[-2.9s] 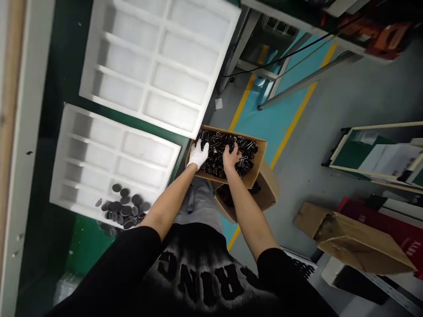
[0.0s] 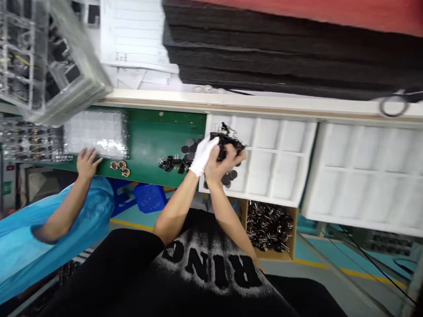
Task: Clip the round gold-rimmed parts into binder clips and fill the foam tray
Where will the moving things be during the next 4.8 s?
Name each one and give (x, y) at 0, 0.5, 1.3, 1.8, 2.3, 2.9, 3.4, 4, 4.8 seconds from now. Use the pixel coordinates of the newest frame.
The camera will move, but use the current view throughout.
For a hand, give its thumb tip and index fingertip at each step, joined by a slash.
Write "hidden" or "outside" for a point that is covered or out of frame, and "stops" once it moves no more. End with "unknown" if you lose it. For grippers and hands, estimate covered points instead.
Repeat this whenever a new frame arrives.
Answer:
handful of black binder clips: (227, 145) (175, 148) (174, 149) (177, 146) stops
handful of black binder clips: hidden hidden hidden hidden hidden hidden (264, 213) (268, 217) (283, 227)
right hand: (217, 147)/(222, 142) (167, 146)/(170, 143) (175, 157)/(170, 155) (185, 154)/(182, 143) (234, 199)/(232, 195) (271, 217)/(270, 221) (272, 214)/(265, 216) (276, 218)/(271, 214) (287, 225)/(284, 226)

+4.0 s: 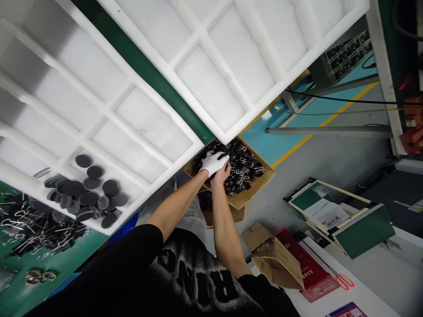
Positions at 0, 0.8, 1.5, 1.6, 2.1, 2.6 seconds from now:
handful of black binder clips: (221, 167) (229, 174) (233, 190) (234, 191) (97, 239) outside
left hand: (229, 157)/(224, 155) (227, 164)/(226, 166) (231, 178)/(229, 178) (232, 180)/(229, 179) (75, 246)/(94, 215) outside
right hand: (227, 161)/(225, 159) (229, 169)/(233, 166) (232, 185)/(238, 179) (232, 187)/(239, 181) (88, 255)/(101, 238) outside

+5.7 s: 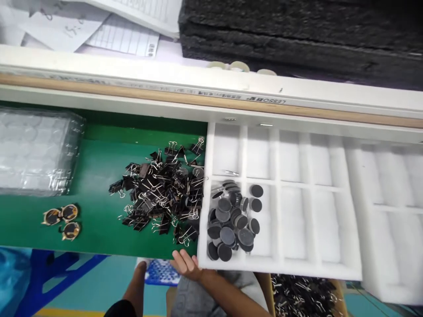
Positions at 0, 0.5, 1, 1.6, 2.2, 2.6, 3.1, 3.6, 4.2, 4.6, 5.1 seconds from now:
right hand: (175, 263)/(170, 260) (167, 261)/(171, 253) (174, 249)/(172, 250) (176, 247)/(174, 249) (177, 245)/(175, 247) (176, 247)/(174, 251) (176, 247)/(173, 251) (176, 247)/(174, 250) (176, 242)/(175, 247) stops

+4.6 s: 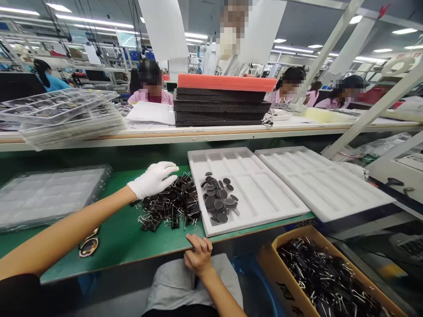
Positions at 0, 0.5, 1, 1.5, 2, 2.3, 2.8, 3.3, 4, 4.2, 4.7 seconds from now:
cluster of three round gold-rimmed parts: (89, 243) (89, 243) (89, 243) (89, 243) (97, 238) (118, 205) (120, 200) stops
round gold-rimmed part: hidden hidden (48, 226) (48, 226) (48, 226) (48, 226) (41, 233) (109, 215) (117, 214) (117, 216) (159, 167)
left hand: (175, 178)/(179, 171) (182, 169)/(184, 172) (176, 175)/(176, 176) (80, 239)/(61, 221) (111, 244)/(105, 225) (127, 208)/(123, 199) (58, 233)/(35, 235) (114, 227)/(103, 226) (121, 220)/(107, 212) (119, 221)/(112, 212) (153, 181)/(150, 171)
right hand: (187, 248)/(186, 254) (186, 251)/(186, 255) (186, 254)/(186, 258) (188, 258)/(187, 263) (188, 257)/(189, 264) (187, 256)/(189, 263) (187, 258)/(189, 263) (187, 259)/(187, 265) (217, 237)/(209, 235) (225, 187)/(220, 181) (211, 169)/(210, 171)

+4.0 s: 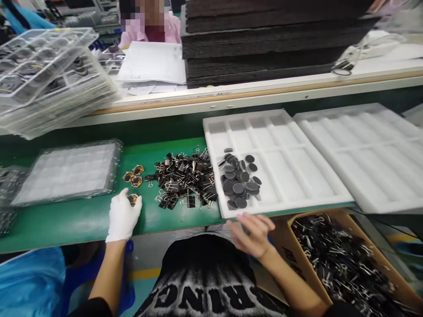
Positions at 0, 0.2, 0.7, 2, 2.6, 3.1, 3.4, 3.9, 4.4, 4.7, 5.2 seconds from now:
round gold-rimmed part: (132, 200) (133, 203) (166, 169) (193, 146) (204, 149) (189, 167) (195, 160) (197, 154) (205, 150) stops
black round disc: (228, 150) (228, 150) (229, 146) (200, 149) (208, 150) (198, 170) (200, 165) (201, 162) (206, 157) stops
black binder clip: hidden hidden hidden hidden hidden (164, 162) (193, 157) (190, 156) (198, 156) (199, 157) (201, 152)
left hand: (139, 197)/(126, 189) (138, 198)/(130, 189) (163, 170)/(158, 153) (200, 154)/(202, 141) (154, 177)/(151, 172) (160, 157)/(156, 169) (192, 149)/(184, 162) (193, 156)/(177, 164) (192, 155)/(177, 165) (192, 154)/(180, 166) (176, 142)/(177, 159)
right hand: (234, 227)/(226, 226) (250, 176)/(244, 168) (231, 143)/(229, 145) (201, 153)/(200, 151) (209, 150)/(208, 151) (198, 169)/(192, 168) (201, 164)/(197, 162) (203, 161)/(198, 160) (206, 159)/(203, 160) (206, 158)/(203, 159) (209, 153)/(206, 153)

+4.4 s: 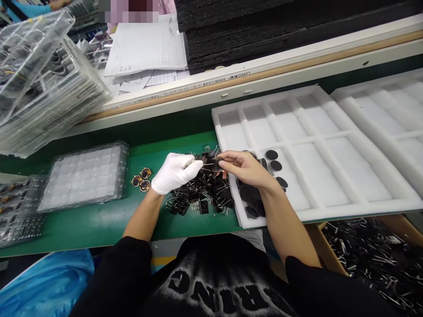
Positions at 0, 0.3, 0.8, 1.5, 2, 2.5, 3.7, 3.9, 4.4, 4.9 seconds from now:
round gold-rimmed part: (217, 162) (217, 163) (215, 160) (218, 161) (213, 181) (225, 172) (222, 166) (230, 152) (246, 147) (237, 109)
black round disc: (217, 161) (218, 162) (216, 159) (219, 161) (215, 181) (226, 171) (223, 164) (230, 151) (246, 145) (237, 108)
black binder clip: (208, 161) (210, 163) (210, 156) (217, 152) (216, 171) (230, 164) (236, 161) (242, 155) (267, 149) (246, 111)
black binder clip: hidden hidden hidden (172, 170) (202, 171) (210, 166) (208, 167) (210, 155) (213, 148) hidden
left hand: (201, 161)/(183, 174) (201, 160)/(187, 174) (180, 147)/(183, 164) (170, 176)/(157, 186) (202, 169)/(189, 182) (205, 166)/(189, 173) (204, 149)/(214, 169) (213, 144)/(213, 144) (226, 150)/(224, 144) (232, 115)/(226, 114)
right hand: (218, 164)/(214, 164) (218, 164)/(215, 164) (221, 157)/(218, 156) (223, 160)/(222, 153) (213, 187)/(206, 170) (216, 180)/(211, 160) (217, 170)/(220, 159) (224, 170)/(224, 131) (235, 146)/(228, 144) (244, 145)/(249, 129)

